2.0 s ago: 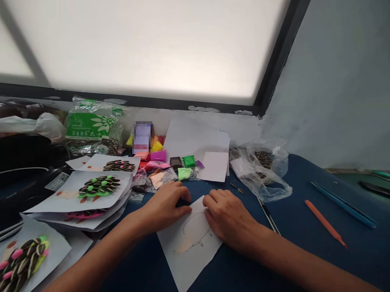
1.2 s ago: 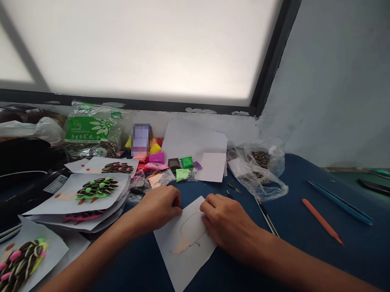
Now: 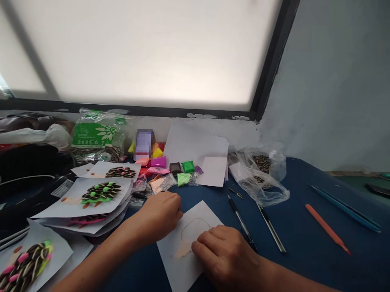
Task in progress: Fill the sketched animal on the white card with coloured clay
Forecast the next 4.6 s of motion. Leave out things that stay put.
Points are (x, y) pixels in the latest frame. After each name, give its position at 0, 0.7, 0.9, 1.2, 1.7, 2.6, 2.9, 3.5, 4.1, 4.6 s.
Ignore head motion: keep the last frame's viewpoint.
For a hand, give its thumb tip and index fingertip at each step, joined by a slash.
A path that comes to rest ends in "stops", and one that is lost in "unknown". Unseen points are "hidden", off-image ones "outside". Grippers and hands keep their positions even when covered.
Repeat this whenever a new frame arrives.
white card with animal sketch: (191, 244) (195, 237) stops
left hand: (176, 211)/(173, 218) (191, 212)/(194, 204) (190, 213)/(193, 212) (188, 215)/(194, 202) (190, 211)/(192, 216) stops
right hand: (202, 253)/(196, 257) (205, 251)/(196, 254) (205, 251)/(198, 262) (198, 239)/(200, 249) (200, 236)/(189, 239) (194, 240)/(187, 241) (194, 242)/(184, 238) (195, 240)/(185, 241) (185, 250)/(181, 241) (189, 252)/(181, 247)

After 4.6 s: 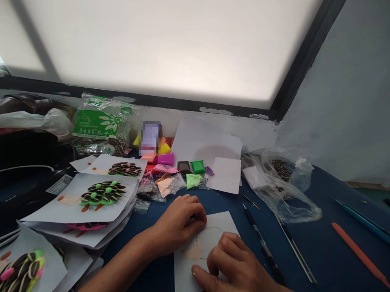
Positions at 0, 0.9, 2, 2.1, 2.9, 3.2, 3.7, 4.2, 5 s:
right hand: (205, 279)/(195, 270) (210, 257)/(194, 251) (221, 225)/(214, 233) (221, 230)/(216, 239) (209, 265)/(201, 250) (208, 262)/(198, 249) (199, 274)/(194, 248) outside/(190, 257) outside/(192, 260)

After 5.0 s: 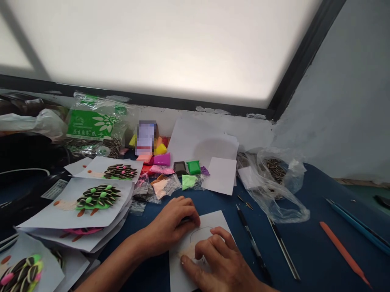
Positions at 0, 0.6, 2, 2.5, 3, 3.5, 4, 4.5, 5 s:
right hand: (194, 291)/(184, 260) (203, 267)/(189, 261) (199, 275)/(191, 250) (204, 262)/(198, 262) (194, 280)/(188, 260) (203, 277)/(199, 262) (204, 274)/(196, 243) (198, 279)/(194, 240) (215, 256)/(196, 243)

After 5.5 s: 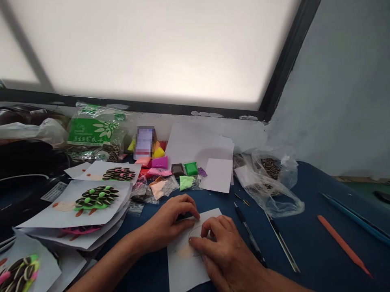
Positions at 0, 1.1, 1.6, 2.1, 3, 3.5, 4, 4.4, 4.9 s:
white card with animal sketch: (197, 247) (196, 243) (200, 239) stops
clear packet of peach clay: (160, 188) (160, 188) (164, 182) (180, 199) (185, 200) (186, 200) (186, 201) (186, 199) (186, 197)
left hand: (195, 220)/(200, 224) (193, 211)/(196, 215) (171, 193)/(175, 179) (183, 176)/(184, 178) (194, 196)/(187, 188) (193, 195)/(186, 185) (190, 194)/(186, 190) (194, 202)/(188, 191) (194, 203)/(189, 190)
right hand: (205, 257)/(190, 248) (206, 253)/(209, 264) unknown

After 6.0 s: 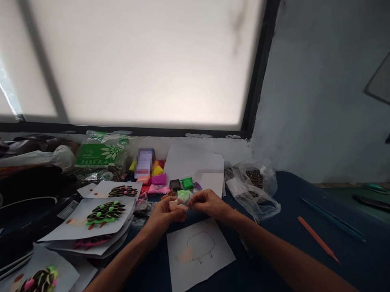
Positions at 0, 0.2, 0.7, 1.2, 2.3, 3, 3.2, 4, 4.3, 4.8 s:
clear packet of peach clay: (180, 205) (179, 207) (178, 207) (179, 207) (170, 198) (165, 203) stops
left hand: (191, 210)/(182, 203) (191, 209)/(182, 204) (190, 205)/(184, 204) (192, 207)/(187, 206) (172, 207)/(178, 203) (188, 224)/(191, 224) stops
right hand: (191, 208)/(189, 209) (189, 209)/(187, 212) (188, 208)/(186, 213) (187, 209)/(186, 214) (189, 222)/(191, 226) (197, 255)/(198, 256) (195, 254)/(200, 255) (198, 251)/(196, 260) (194, 255)/(193, 260) (204, 252)/(190, 255)

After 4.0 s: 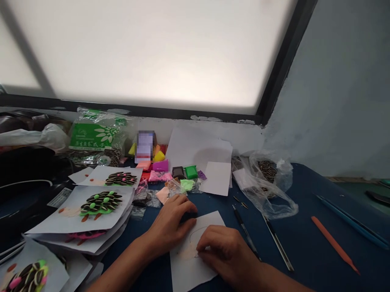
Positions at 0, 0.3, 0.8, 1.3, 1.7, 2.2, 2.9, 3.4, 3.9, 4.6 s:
left hand: (191, 218)/(196, 217) (191, 218)/(196, 217) (192, 217)/(196, 216) (192, 218)/(197, 216) (192, 218)/(197, 216) (194, 218)/(198, 217) (196, 219)/(204, 223) stops
right hand: (202, 251)/(200, 260) (197, 252)/(196, 259) (208, 252)/(193, 254) (202, 252)/(193, 257) (204, 250)/(193, 257) (198, 253)/(194, 259) (210, 250)/(197, 254) (201, 252)/(195, 254) (208, 251)/(197, 251) (205, 252)/(195, 253)

